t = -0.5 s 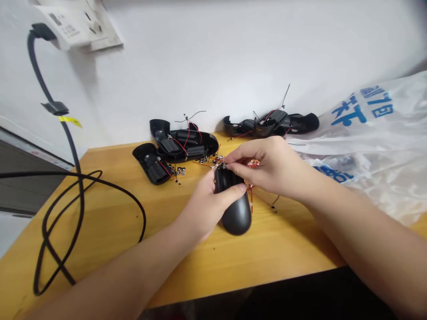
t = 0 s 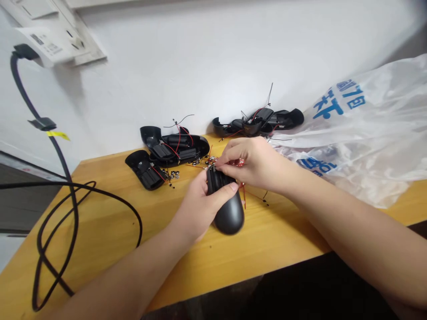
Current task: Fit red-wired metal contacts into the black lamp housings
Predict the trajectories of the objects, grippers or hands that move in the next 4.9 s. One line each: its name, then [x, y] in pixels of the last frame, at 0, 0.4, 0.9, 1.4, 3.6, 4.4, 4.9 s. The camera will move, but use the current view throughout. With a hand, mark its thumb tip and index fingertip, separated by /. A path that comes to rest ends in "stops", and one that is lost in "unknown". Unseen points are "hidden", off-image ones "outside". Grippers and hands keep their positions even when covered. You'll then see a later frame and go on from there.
black lamp housing: [225, 201] [245, 209] [247, 215] [244, 216] hidden hidden hidden
red-wired metal contact: hidden hidden hidden hidden [330, 236] [321, 230] [313, 226]
small metal contact plate: [214, 166] [221, 172] [229, 179] [226, 179] hidden hidden hidden
left hand: [243, 183]/[232, 178] [221, 167]/[228, 184] [226, 183]/[230, 202] [222, 186]/[223, 204] [235, 191]/[234, 190] [187, 164]/[188, 156] unknown
right hand: [225, 167]/[220, 174] [223, 176]/[226, 173] [238, 184]/[237, 184] [237, 184]/[241, 182] [384, 260]/[368, 219] [323, 240]/[330, 243] [292, 202]/[303, 213]

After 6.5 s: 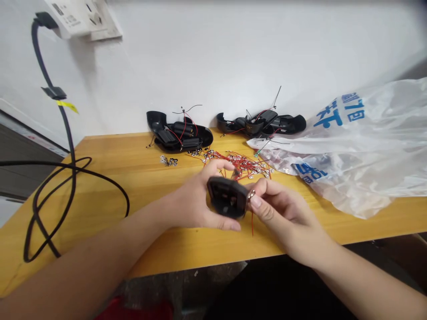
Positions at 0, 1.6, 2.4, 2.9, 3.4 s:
black lamp housing: [228, 197] [218, 200] [221, 203] [227, 209] [232, 212]
red-wired metal contact: [252, 200] [240, 212] [243, 207] [241, 208] hidden
left hand: [237, 228]/[234, 171] [237, 208]/[236, 207] [246, 254]/[254, 201] [251, 264]/[252, 217] [254, 268]/[249, 214]
right hand: [251, 198]/[256, 209] [245, 215]/[246, 222] [240, 225]/[253, 226] [237, 222]/[251, 230] [240, 227]/[255, 232]

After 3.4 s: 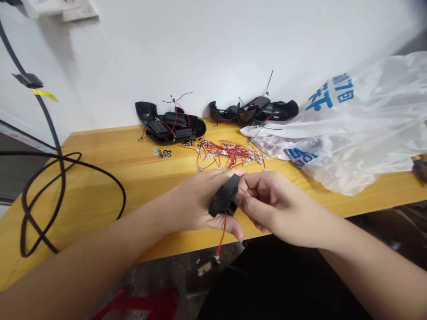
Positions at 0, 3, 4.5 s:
black lamp housing: [225, 196] [234, 225] [254, 220]
right hand: [233, 209]/[247, 212] [249, 216]/[265, 226] [243, 211]/[244, 178]

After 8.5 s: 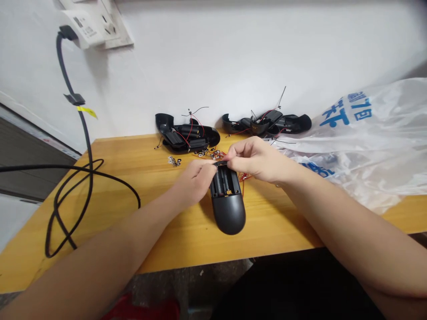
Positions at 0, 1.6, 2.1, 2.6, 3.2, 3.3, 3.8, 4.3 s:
black lamp housing: [268, 122] [268, 122] [268, 122] [258, 125] [231, 134] [202, 177] [199, 257] [205, 246]
left hand: [215, 165]/[206, 178] [232, 205]/[241, 207] [232, 208]/[242, 210] [224, 183]/[228, 184] [193, 139]/[223, 147] [191, 140]/[218, 148] [225, 267]/[225, 277] [233, 240]/[254, 239]

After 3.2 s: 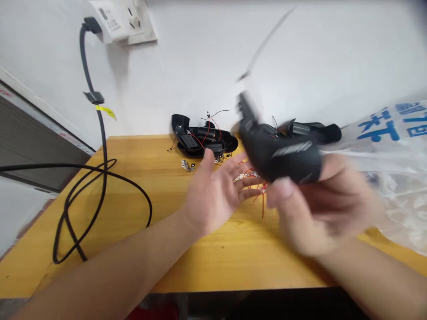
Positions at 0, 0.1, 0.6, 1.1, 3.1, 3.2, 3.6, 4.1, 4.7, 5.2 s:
black lamp housing: [277, 149] [229, 193] [230, 300] [236, 283] [264, 241] [267, 245] [271, 246] [268, 246] [261, 238] [265, 249]
small metal contact plate: hidden hidden hidden [191, 168] [264, 195] [263, 195] [261, 195] [262, 195] [264, 196] [261, 199]
left hand: [219, 148]/[251, 158] [217, 149]/[245, 158] outside [277, 286]/[308, 291] [259, 193]/[251, 213] [259, 194]/[251, 221] [258, 195]/[250, 227] [256, 197]/[251, 220] [252, 197]/[251, 221] [255, 203]/[257, 223]
right hand: [270, 184]/[294, 195] [247, 228]/[273, 232] [201, 176]/[196, 168] [200, 168]/[199, 171] [270, 202]/[264, 204] [270, 204]/[264, 207] [270, 203]/[264, 203] [268, 202]/[265, 205] [271, 195]/[276, 203] [268, 210]/[269, 211]

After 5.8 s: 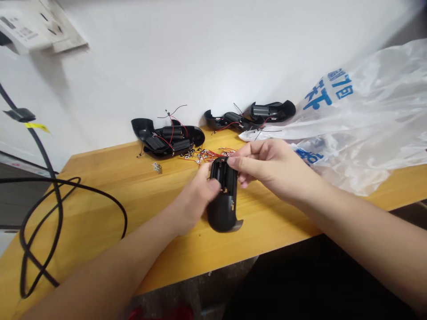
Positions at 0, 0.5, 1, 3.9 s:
black lamp housing: [223, 195] [190, 192] [194, 177] hidden
red-wired metal contact: hidden [219, 165] [222, 165] [216, 189]
left hand: [229, 180]/[234, 173] [178, 176]/[211, 163] [184, 171]/[207, 156] unknown
right hand: [225, 165]/[232, 172] [228, 180]/[220, 181] [226, 168]/[224, 173] [223, 197]/[233, 204]

